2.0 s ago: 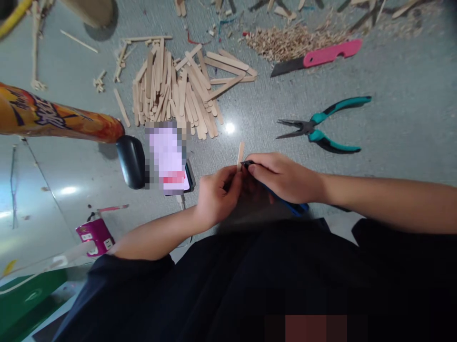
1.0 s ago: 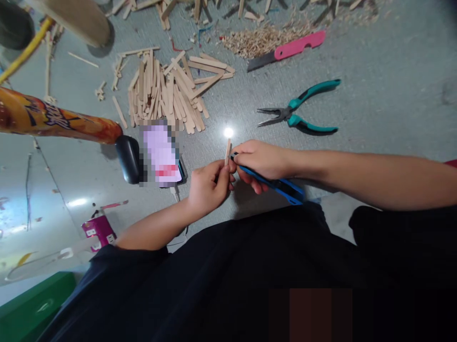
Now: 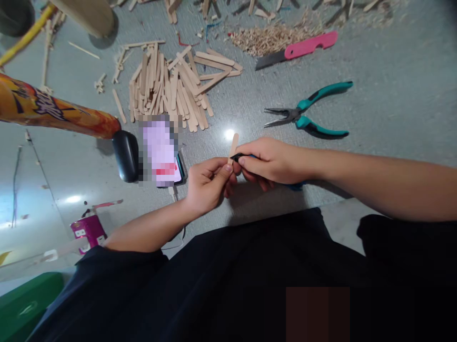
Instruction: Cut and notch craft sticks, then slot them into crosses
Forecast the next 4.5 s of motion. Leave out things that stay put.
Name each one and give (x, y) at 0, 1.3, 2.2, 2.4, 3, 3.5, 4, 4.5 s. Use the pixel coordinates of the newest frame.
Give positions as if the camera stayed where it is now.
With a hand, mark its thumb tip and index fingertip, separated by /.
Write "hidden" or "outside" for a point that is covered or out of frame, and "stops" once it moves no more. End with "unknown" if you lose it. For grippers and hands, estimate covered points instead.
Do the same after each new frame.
blue utility knife: (270, 172) (267, 174) (265, 175) (264, 174) (262, 170) (266, 175) (268, 176) (276, 182)
left hand: (240, 163)/(236, 173) (233, 159)/(236, 171) (233, 159)/(238, 171) (234, 158)/(237, 171) (232, 161)/(229, 159) (232, 156)/(230, 164) (232, 160)/(233, 164) (233, 161)/(233, 169)
right hand: (236, 167)/(242, 174) (235, 159)/(244, 169) (236, 158)/(244, 170) (237, 162)/(243, 173) (236, 151)/(244, 161) (236, 158)/(238, 165) (233, 160)/(239, 165) (231, 165)/(244, 170)

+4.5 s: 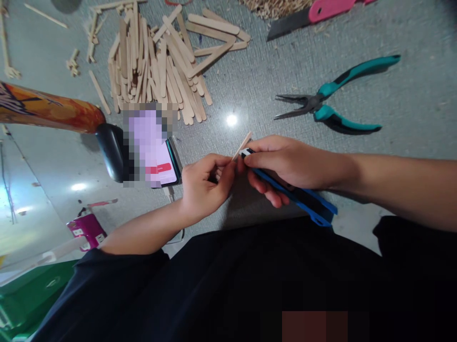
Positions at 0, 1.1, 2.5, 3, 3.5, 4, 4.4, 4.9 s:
blue utility knife: (287, 190) (278, 190) (285, 183) (287, 180) (286, 180) (285, 178) (281, 181) (279, 186)
left hand: (235, 162)/(235, 170) (234, 160)/(235, 169) (233, 157)/(234, 168) (235, 156)/(233, 168) (224, 148)/(223, 152) (236, 153)/(227, 158) (238, 157)/(228, 160) (240, 157)/(230, 162)
right hand: (233, 166)/(249, 174) (233, 163)/(245, 174) (237, 162)/(246, 171) (233, 171)/(245, 176) (231, 172)/(248, 177) (231, 154)/(240, 165) (234, 156)/(248, 170) (232, 161)/(249, 174)

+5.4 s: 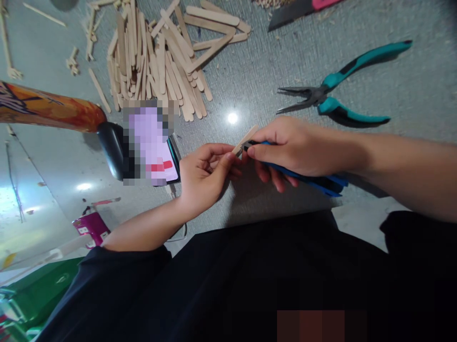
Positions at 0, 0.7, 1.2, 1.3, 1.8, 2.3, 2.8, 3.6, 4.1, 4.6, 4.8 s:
blue utility knife: (293, 174) (289, 177) (282, 180) (282, 180) (285, 177) (284, 170) (278, 166) (275, 173) (277, 177) (271, 175) (271, 174)
left hand: (245, 149)/(236, 155) (242, 153)/(241, 163) (237, 155)/(240, 162) (238, 155)/(239, 164) (241, 154)/(237, 169) (245, 155)/(238, 169) (247, 157)/(238, 170) (246, 155)/(237, 168) (248, 159)/(237, 171) (244, 157)/(237, 165) (241, 155)/(237, 167)
right hand: (234, 161)/(250, 169) (239, 159)/(254, 171) (242, 154)/(247, 167) (242, 154)/(247, 168) (233, 163)/(251, 171) (234, 166)/(253, 172) (239, 168)/(257, 173) (238, 158)/(255, 170) (239, 160)/(252, 176) (241, 152)/(250, 170) (241, 155)/(253, 173)

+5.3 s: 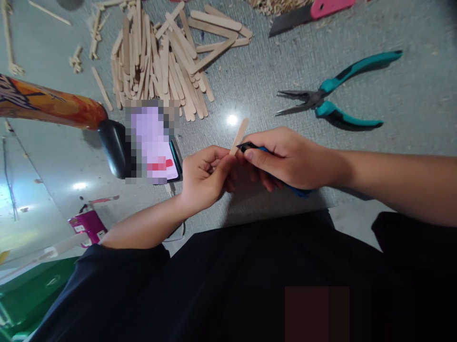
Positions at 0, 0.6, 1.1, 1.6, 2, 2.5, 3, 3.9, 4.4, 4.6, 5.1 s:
wooden craft stick: (237, 142) (237, 144) (238, 143) (237, 143) (236, 142) (237, 142) (236, 141) (244, 153) (238, 154) (236, 150) (232, 141)
blue utility knife: (274, 175) (275, 173) (276, 174) (279, 167) (268, 150) (268, 154) (263, 154) (289, 126) (291, 122) (292, 117) (280, 152)
left hand: (243, 157)/(236, 168) (245, 160)/(237, 168) (244, 158)/(236, 170) (246, 160)/(238, 168) (241, 155)/(235, 168) (239, 153)/(236, 168) (239, 153)/(235, 169) (239, 160)/(245, 167) (248, 195)/(228, 123) (244, 177)/(232, 130) (235, 151)/(230, 156)
right hand: (240, 158)/(252, 171) (240, 151)/(247, 162) (235, 159)/(255, 169) (237, 144)/(247, 156) (236, 156)/(263, 170) (242, 158)/(255, 169) (244, 154)/(245, 154) (247, 140)/(258, 136) (232, 140)/(258, 135) (233, 138)/(261, 133) (244, 117)/(267, 124)

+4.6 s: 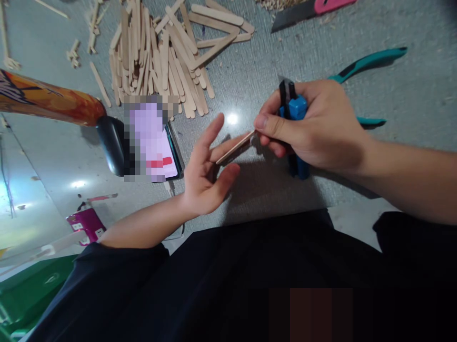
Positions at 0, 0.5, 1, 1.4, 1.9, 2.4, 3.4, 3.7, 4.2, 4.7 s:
wooden craft stick: (236, 147) (232, 138) (236, 142) (236, 142) (237, 143) stops
blue utility knife: (294, 114) (281, 150) (271, 174) (271, 178) (271, 178) (275, 180) (270, 150) (270, 150) (269, 150) (286, 178)
left hand: (244, 175)/(233, 127) (236, 148)/(230, 154) (241, 153)/(229, 159) (244, 155)/(229, 159) (243, 161)/(232, 159) (240, 159)/(234, 161) (238, 154)/(233, 161) (239, 155)/(231, 162) (240, 153)/(230, 163) (246, 160)/(234, 163)
right hand: (234, 134)/(262, 130) (244, 114)/(268, 121) (244, 147)/(262, 156) (238, 151)/(247, 155) (245, 147)/(246, 161) (245, 148)/(249, 164) (249, 148)/(246, 163) (250, 147)/(245, 161) (249, 149)/(248, 161) (238, 155)/(248, 169)

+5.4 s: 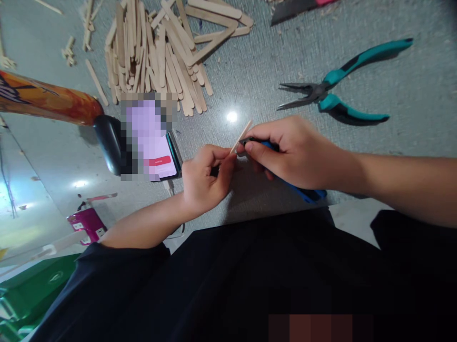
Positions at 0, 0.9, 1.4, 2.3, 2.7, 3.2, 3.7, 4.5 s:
blue utility knife: (283, 174) (292, 183) (285, 181) (288, 180) (286, 183) (280, 172) (285, 181) hidden
right hand: (240, 150)/(257, 167) (233, 150)/(245, 166) (234, 150)/(248, 166) (228, 147)/(245, 164) (230, 152)/(251, 170) (244, 152)/(248, 166) (236, 155)/(250, 171) unknown

